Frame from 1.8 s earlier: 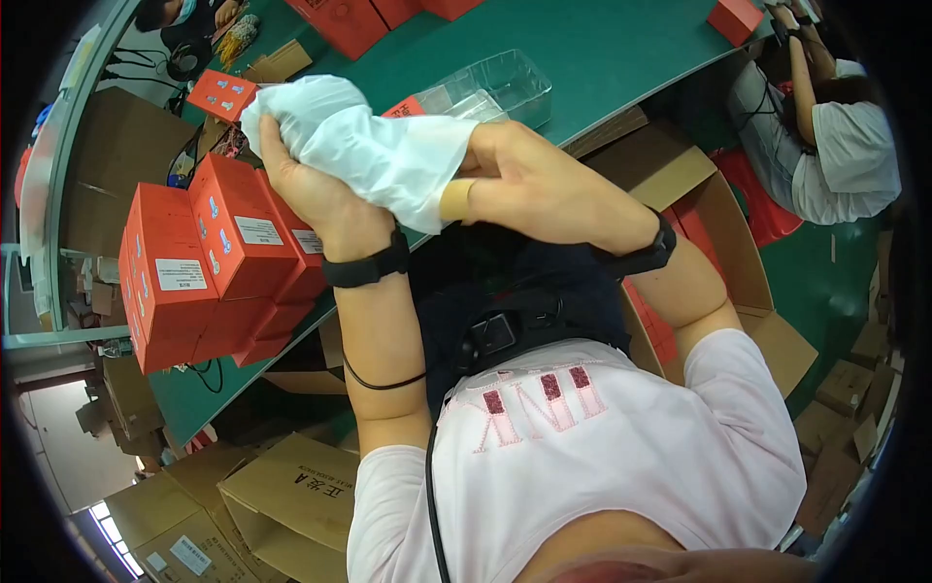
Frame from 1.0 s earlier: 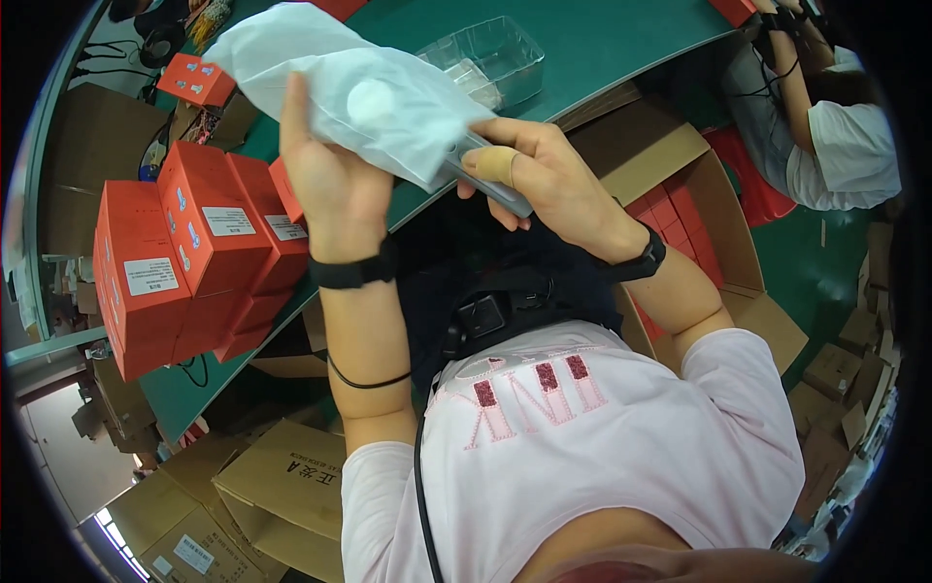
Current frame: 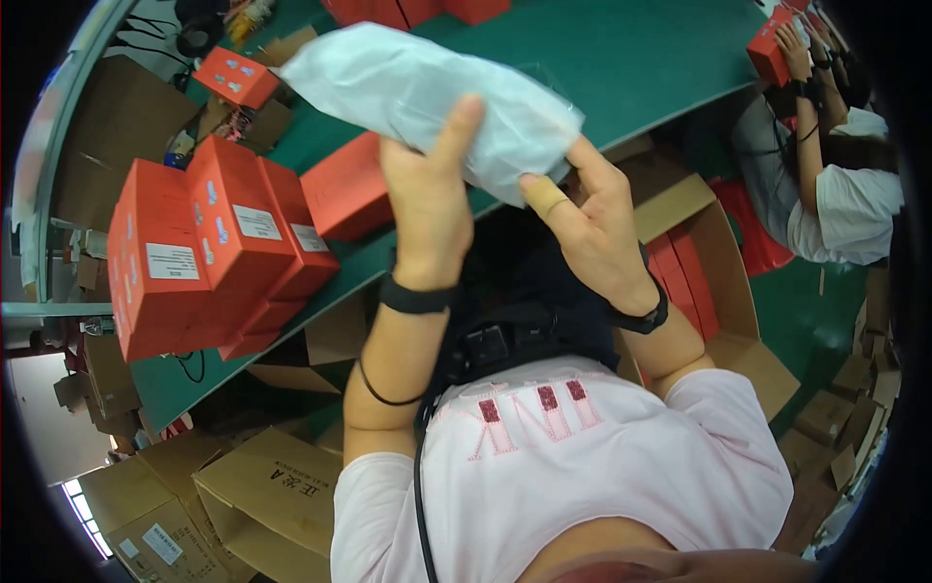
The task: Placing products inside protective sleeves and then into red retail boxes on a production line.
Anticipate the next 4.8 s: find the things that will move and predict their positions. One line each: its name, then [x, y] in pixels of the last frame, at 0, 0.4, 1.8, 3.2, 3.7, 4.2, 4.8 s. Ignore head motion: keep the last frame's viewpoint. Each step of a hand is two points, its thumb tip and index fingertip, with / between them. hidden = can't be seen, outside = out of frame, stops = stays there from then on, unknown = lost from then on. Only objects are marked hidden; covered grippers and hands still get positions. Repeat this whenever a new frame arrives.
grey handheld fan: [459, 117] [467, 111] [636, 327] hidden hidden hidden hidden
white protective sleeve: [437, 105] [455, 96] [649, 332] [504, 120] [493, 116] [440, 31] [407, 55]
clear plastic tray: [536, 80] [536, 80] [536, 80] [536, 80] [499, 113] outside outside
red Handheld Fan box: [352, 187] [352, 187] [352, 187] [365, 173] [383, 166] [478, 127] [468, 121]
left hand: [481, 101]/[438, 73] [443, 93]/[463, 72] [566, 319]/[589, 286] [481, 173]/[456, 99] [458, 180]/[411, 96] [487, 134]/[417, 54] [419, 92]/[356, 0]
right hand: [522, 183]/[517, 122] [525, 190]/[523, 138] [564, 265]/[539, 264] [483, 84]/[488, 54] [521, 96]/[554, 126] [530, 43]/outside [500, 97]/[463, 3]

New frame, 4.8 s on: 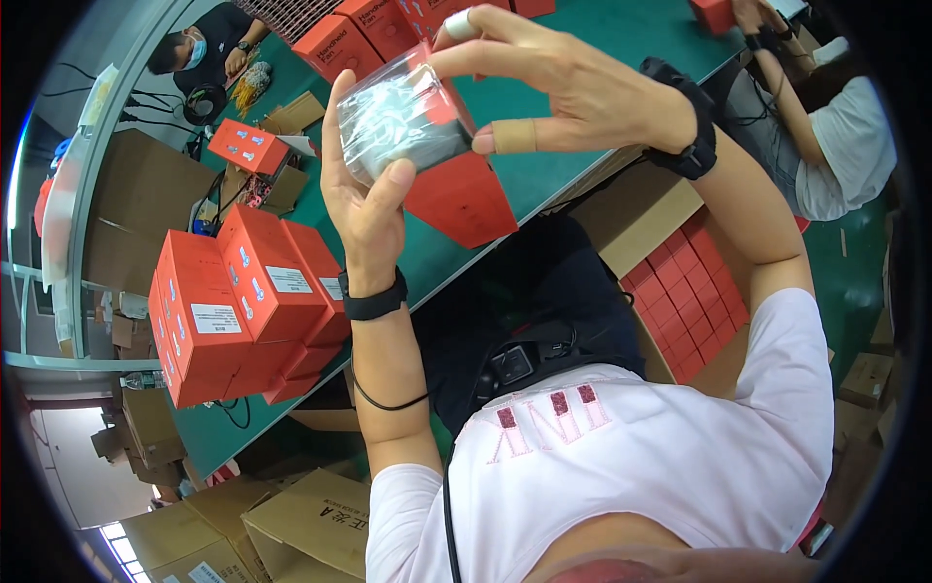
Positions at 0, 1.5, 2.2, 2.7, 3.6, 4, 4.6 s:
red Handheld Fan box: [449, 175] [437, 171] [407, 50] [398, 58] stops
red Handheld Fan box: [204, 306] [204, 306] [204, 306] [204, 306] [223, 261] [458, 180] [452, 193]
left hand: [405, 156]/[339, 76] [494, 198]/[378, 153] [456, 296]/[425, 265] [450, 306]/[432, 282] [355, 371]/[311, 355] [499, 247]/[381, 117] [527, 208]/[500, 142]
right hand: [475, 145]/[425, 71] [431, 212]/[396, 165] [391, 28]/[358, 0] [365, 80]/[311, 16] [297, 293]/[200, 214] [520, 217]/[468, 96] [516, 165]/[511, 149]

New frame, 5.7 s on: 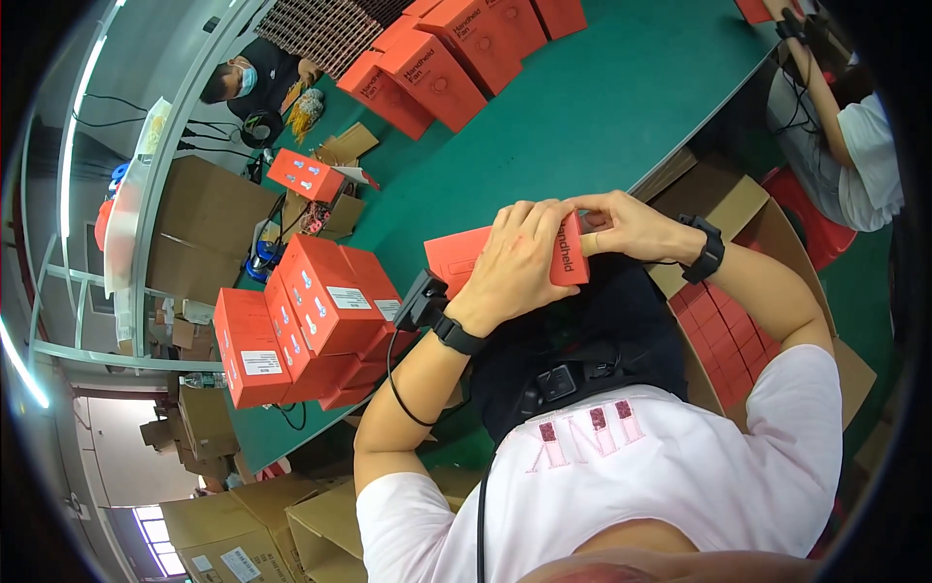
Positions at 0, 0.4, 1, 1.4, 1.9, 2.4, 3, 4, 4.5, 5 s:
red Handheld Fan box: [502, 255] [496, 255] [500, 245] [503, 230] [495, 233] [445, 228] [428, 251] stops
grey handheld fan: hidden hidden hidden hidden hidden hidden [508, 168] [469, 212] [498, 215] [503, 231]
white protective sleeve: hidden hidden hidden hidden hidden [541, 179] hidden [450, 209] [416, 195] [430, 193]
clear plastic tray: hidden hidden hidden [527, 224] [531, 224] [554, 183] hidden [539, 173] stops
left hand: [569, 285]/[571, 209] [548, 274]/[549, 214] [525, 279]/[508, 189] [522, 263]/[499, 177] [515, 265]/[491, 188] [550, 216]/[505, 146] [563, 188]/[495, 118] [359, 188]/[393, 163] [314, 202]/[362, 157] [387, 187]/[411, 158]
right hand: [576, 248]/[549, 217] [553, 251]/[539, 221] [580, 209]/[543, 185] [563, 251]/[536, 226] [530, 215]/[529, 203] [557, 147]/[547, 133] [484, 130]/[486, 123] [500, 241]/[507, 189] [530, 247]/[511, 197] [535, 256]/[530, 184]

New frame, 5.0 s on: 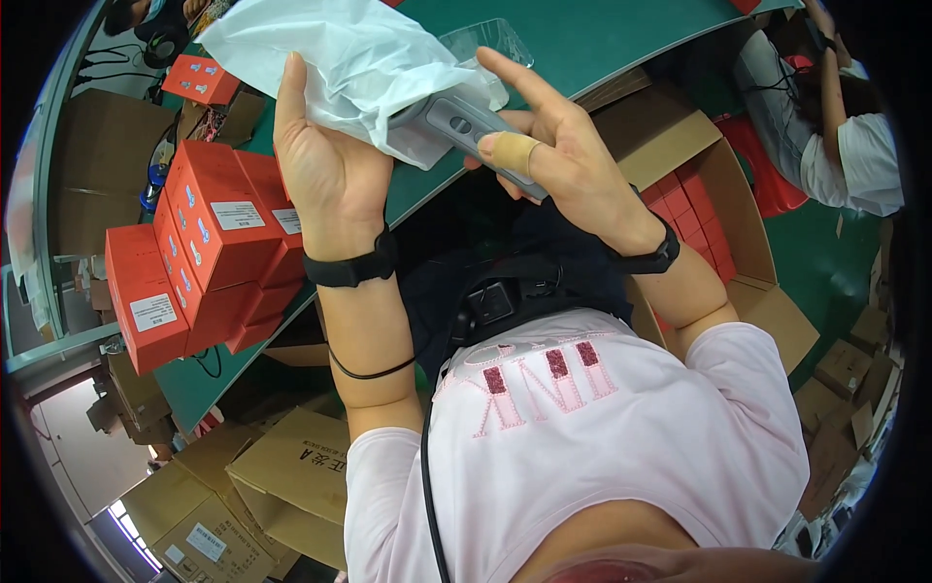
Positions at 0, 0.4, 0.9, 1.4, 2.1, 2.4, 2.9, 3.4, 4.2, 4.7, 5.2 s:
red Handheld Fan box: [333, 132] [333, 132] [333, 132] [333, 132] [333, 132] [333, 132] [333, 132] [330, 131] [343, 127] [354, 130] [355, 117]
grey handheld fan: [437, 114] [450, 106] [476, 77] [497, 43] [444, 62] [606, 259] [504, 49] hidden hidden hidden hidden
white protective sleeve: [342, 70] [352, 69] [440, 51] [476, 23] [425, 48] [616, 265] [504, 53] [462, 73] [464, 73] [466, 66] [449, 69]
clear plastic tray: [491, 48] [491, 48] [491, 48] [491, 48] [491, 48] [491, 48] [491, 48] [491, 48] [475, 77] [475, 74] [459, 60]
left hand: [286, 62]/[323, 30] [283, 52]/[313, 21] [515, 95]/[455, 40] [514, 37]/[504, 19] [454, 53]/[455, 31] [539, 253]/[577, 221] [449, 131]/[382, 33] [457, 117]/[391, 35] [444, 133]/[430, 62] [413, 139]/[392, 63] [423, 135]/[373, 54]
right hand: [481, 144]/[476, 61] [494, 139]/[484, 53] [501, 122]/[573, 10] [504, 103]/[589, 9] [542, 117]/[527, 79] [560, 206]/[527, 218] [536, 75]/[497, 41] [410, 53]/[404, 29] [493, 83]/[460, 39] [517, 67]/[474, 21] [493, 97]/[468, 24]

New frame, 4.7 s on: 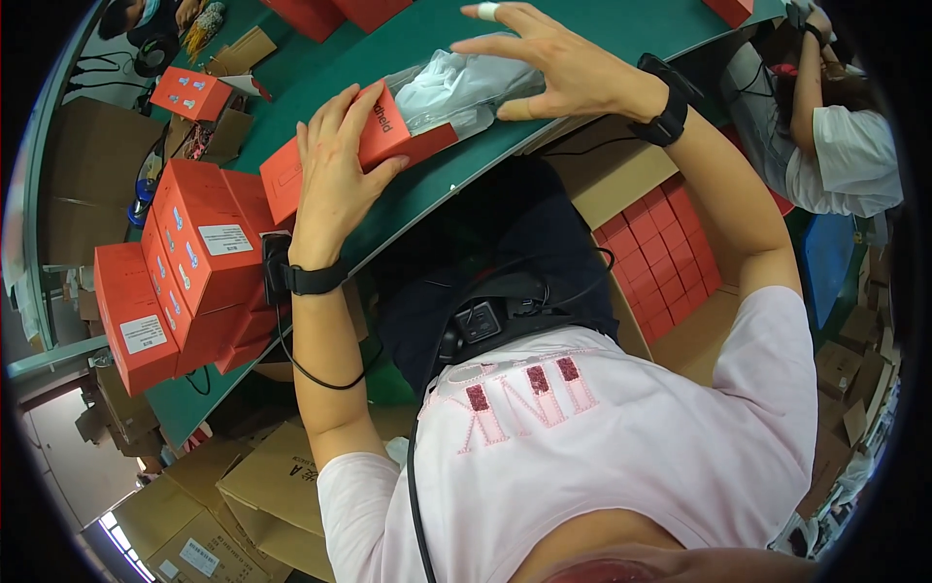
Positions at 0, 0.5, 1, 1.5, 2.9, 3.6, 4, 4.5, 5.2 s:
red Handheld Fan box: [342, 157] [343, 145] [390, 105] [373, 96] [363, 92] [307, 40] [313, 28] [329, 17] [328, 32]
white protective sleeve: [454, 87] [437, 91] [310, 42] [303, 43] hidden hidden hidden hidden hidden
clear plastic tray: [463, 99] [448, 85] [257, 5] [232, 7] hidden hidden hidden hidden hidden
left hand: [400, 161]/[380, 84] [411, 158]/[361, 74] [348, 73]/[273, 18] [317, 63]/outside [452, 109]/[304, 72] [421, 229]/[318, 193] [342, 322]/[327, 305] [355, 326]/[341, 312] [357, 313]/[344, 298]
right hand: [505, 89]/[463, 42] [481, 120]/[457, 44] [422, 41]/outside [413, 74]/outside [371, 91]/[314, 72] [311, 46]/outside outside outside [261, 30]/outside

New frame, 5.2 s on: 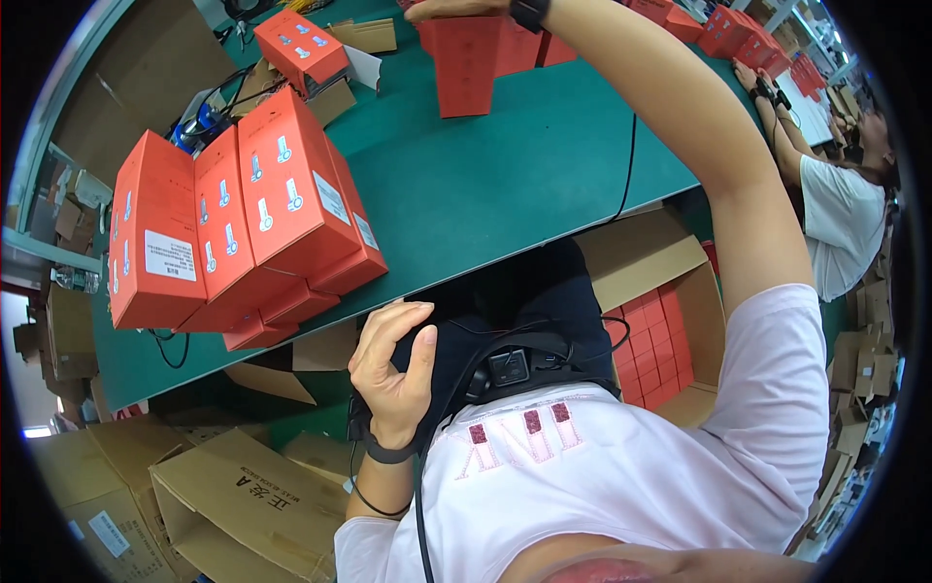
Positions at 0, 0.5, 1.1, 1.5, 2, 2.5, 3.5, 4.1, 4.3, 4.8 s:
red Handheld Fan box: [466, 61] [450, 50] [425, 69] [420, 75] [447, 39] [450, 16] [450, 16] hidden hidden hidden
red Handheld Fan box: [156, 233] [156, 233] [156, 233] [156, 233] [156, 233] [156, 233] [499, 161] [464, 182] [480, 200] [470, 214]
right hand: [421, 26]/outside outside outside [422, 49]/[370, 15] [415, 23]/outside [137, 286]/[101, 315] [621, 151]/[600, 109] [561, 175]/[539, 154] [567, 194]/[551, 164] [555, 223]/[538, 189]

